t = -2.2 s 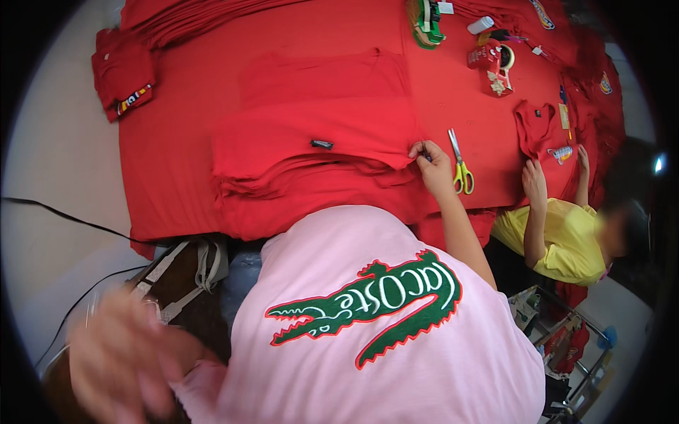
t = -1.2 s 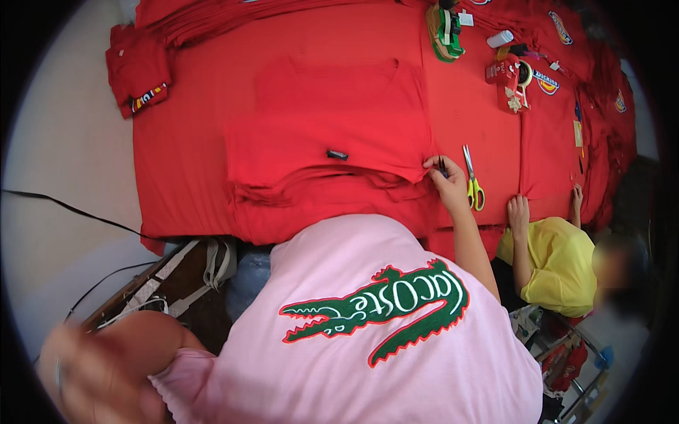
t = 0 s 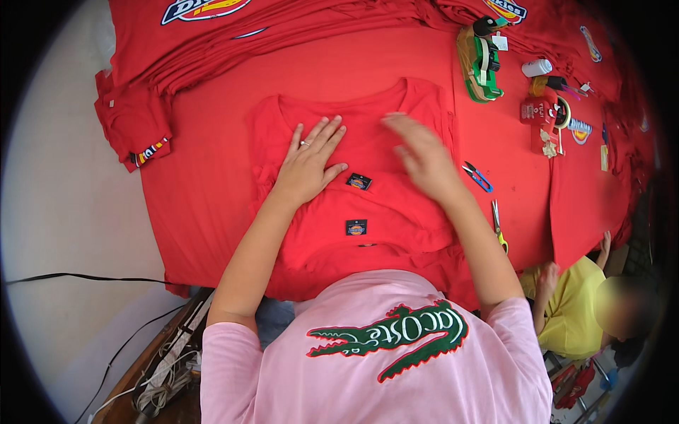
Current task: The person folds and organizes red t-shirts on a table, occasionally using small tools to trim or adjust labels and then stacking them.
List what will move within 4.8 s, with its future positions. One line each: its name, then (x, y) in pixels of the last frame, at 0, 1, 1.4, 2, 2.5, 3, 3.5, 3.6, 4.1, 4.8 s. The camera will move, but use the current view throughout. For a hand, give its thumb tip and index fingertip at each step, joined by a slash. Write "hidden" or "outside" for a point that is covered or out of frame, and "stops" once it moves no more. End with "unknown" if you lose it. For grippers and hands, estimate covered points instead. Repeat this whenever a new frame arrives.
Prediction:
small red bottle with white nozzle: (543, 110) (543, 110) (543, 110) (543, 110) (548, 115) (581, 81) (343, 93) (335, 95) (329, 81) (362, 90)
left hand: (344, 164)/(344, 128) (276, 119)/(253, 107) (277, 119)/(257, 108) (278, 120)/(261, 108) (271, 121)/(258, 108) stops
right hand: (401, 150)/(389, 120) (510, 101)/(518, 95) (538, 128)/(549, 137) (556, 108)/(560, 112) (550, 104)/(557, 116) (607, 94)/(607, 91) (363, 100)/(347, 87) (357, 97)/(334, 87) (341, 93)/(325, 86) (378, 106)/(358, 96)

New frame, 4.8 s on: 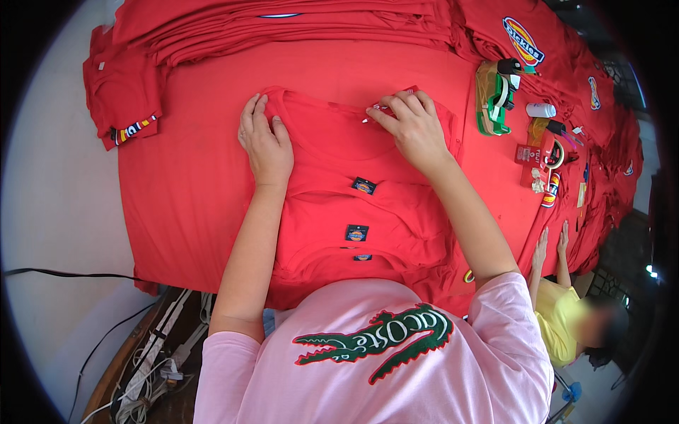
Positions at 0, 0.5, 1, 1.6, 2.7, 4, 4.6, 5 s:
small red bottle with white nozzle: (389, 106) (380, 102) (382, 107) (377, 92) (376, 95) (385, 100) (377, 103) (374, 95)
right hand: (392, 121)/(374, 108) (380, 124)/(364, 109) (383, 127)/(366, 112) (380, 109)/(364, 96) (382, 112)/(362, 98) (386, 119)/(370, 105) (377, 125)/(360, 112) (371, 115)/(355, 103)

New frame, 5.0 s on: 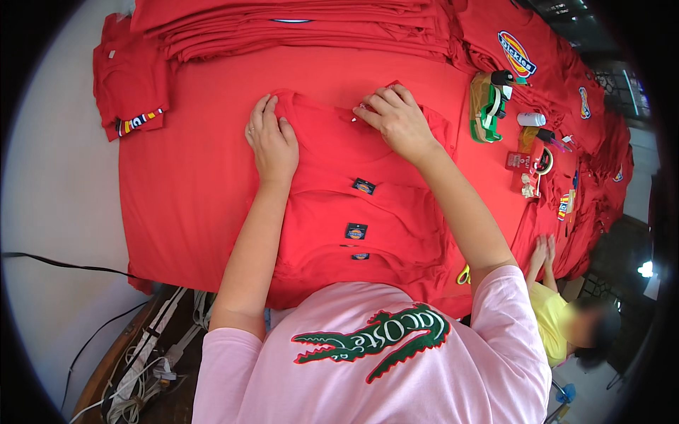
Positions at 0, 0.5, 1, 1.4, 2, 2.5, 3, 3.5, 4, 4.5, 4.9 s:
small red bottle with white nozzle: (376, 102) (369, 97) (357, 94) (411, 102) (392, 100) (401, 101) (497, 170) (500, 189) stops
stack of red sleeveless shirts: (360, 199) (360, 199) (360, 199) (360, 199) (360, 199) (360, 199) (360, 199) (360, 199) (343, 191) (352, 224) (356, 224)
right hand: (372, 120)/(357, 109) (370, 116)/(356, 105) (360, 108)/(344, 100) (410, 117)/(393, 104) (396, 115)/(377, 103) (398, 117)/(384, 105) (491, 171)/(505, 163) (496, 203)/(512, 202) (433, 125)/(447, 124) (427, 274)/(435, 266) (411, 290)/(404, 289)

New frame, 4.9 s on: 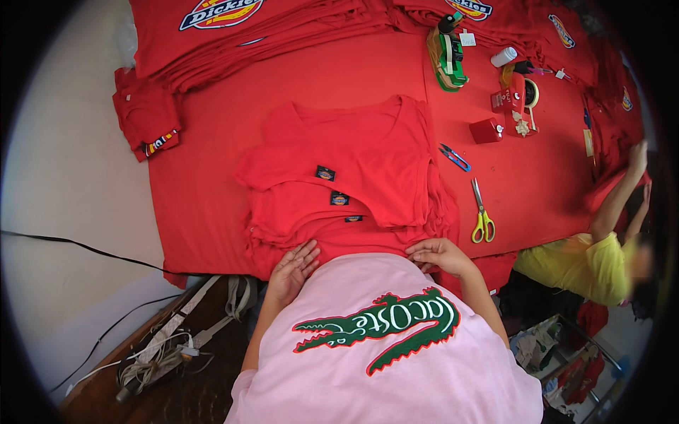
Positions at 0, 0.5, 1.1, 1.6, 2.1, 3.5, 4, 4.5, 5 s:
small red bottle with white nozzle: (487, 130) (487, 130) (402, 101) (353, 90) (353, 91) (480, 127) stops
stack of red sleeveless shirts: (345, 191) (345, 191) (348, 196) (346, 196) hidden (347, 206) (345, 209) (343, 208) (344, 193)
left hand: (301, 259)/(309, 244) (315, 137)/(321, 129) (315, 115)/(307, 115) (316, 114)/(309, 115) unknown
right hand: (419, 254)/(413, 254) (477, 148)/(499, 143) (419, 114)/(409, 94) (367, 100)/(350, 93) (367, 103)/(351, 95) (475, 147)/(492, 145) (420, 154)/(418, 135) (366, 159)/(367, 151) (441, 238)/(433, 245)

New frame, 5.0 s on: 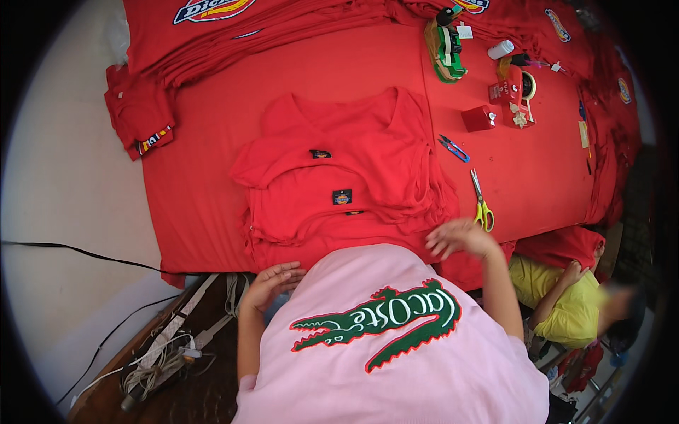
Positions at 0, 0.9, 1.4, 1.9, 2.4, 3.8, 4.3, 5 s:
blue thread snips: (455, 149) (455, 149) (455, 149) (455, 149) (455, 149) (455, 149) (466, 136) (449, 74)
small red bottle with white nozzle: (478, 119) (478, 119) (478, 119) (478, 119) (478, 119) (504, 106) stops
stack of red sleeveless shirts: (343, 185) (341, 183) (340, 177) (346, 174) (352, 157) (303, 162) stops
red sleeveless shirt: hidden (343, 182) (342, 174) (347, 169) (351, 151) (356, 146) stops
left hand: (286, 269)/(295, 261) (322, 223)/(323, 199) (251, 228)/(222, 222) (272, 196)/(240, 192) (267, 175)/(235, 164) unknown
right hand: (443, 229)/(435, 236) (415, 189)/(411, 166) (470, 200)/(478, 187) (429, 183)/(443, 176) (462, 143)/(465, 138) (494, 113)/(513, 107) (458, 142)/(464, 135) (432, 80)/(437, 82)

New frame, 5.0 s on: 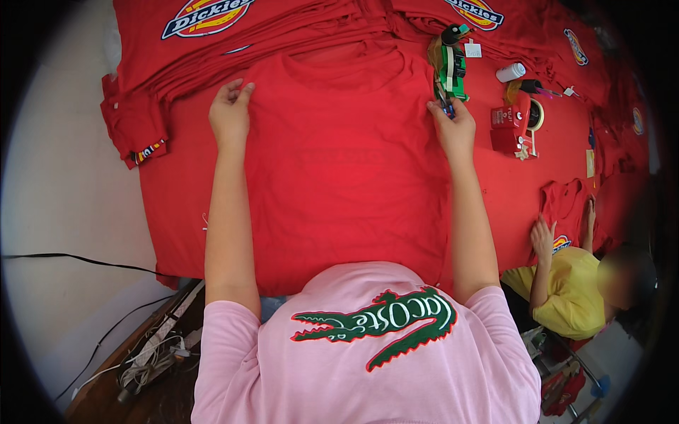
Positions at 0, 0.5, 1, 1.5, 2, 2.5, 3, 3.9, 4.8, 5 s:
blue thread snips: (445, 103) (465, 195) (386, 263) (420, 288) (395, 324) (406, 318) (411, 311) (389, 305) (378, 304) (372, 302)
red sleeveless shirt: (345, 164) (339, 176) (355, 199) (370, 221) (370, 228) (374, 229) (376, 224) (371, 218) (365, 203) (365, 208)
left hand: (246, 87)/(239, 86) (242, 190)/(233, 180) (346, 266)/(337, 260) (363, 291)/(353, 281) (369, 298)/(368, 293) (377, 299)/(373, 295) (373, 290)/(371, 290) (357, 279)/(354, 299) (352, 274)/(342, 269) (348, 276)/(338, 276)
right hand: (429, 104)/(434, 106) (452, 186)/(460, 176) (369, 260)/(368, 252) (404, 279)/(413, 266) (386, 316)/(396, 305) (393, 310)/(400, 302) (398, 305)/(408, 293) (376, 302)/(388, 293) (364, 302)/(378, 291) (361, 300)/(374, 289)

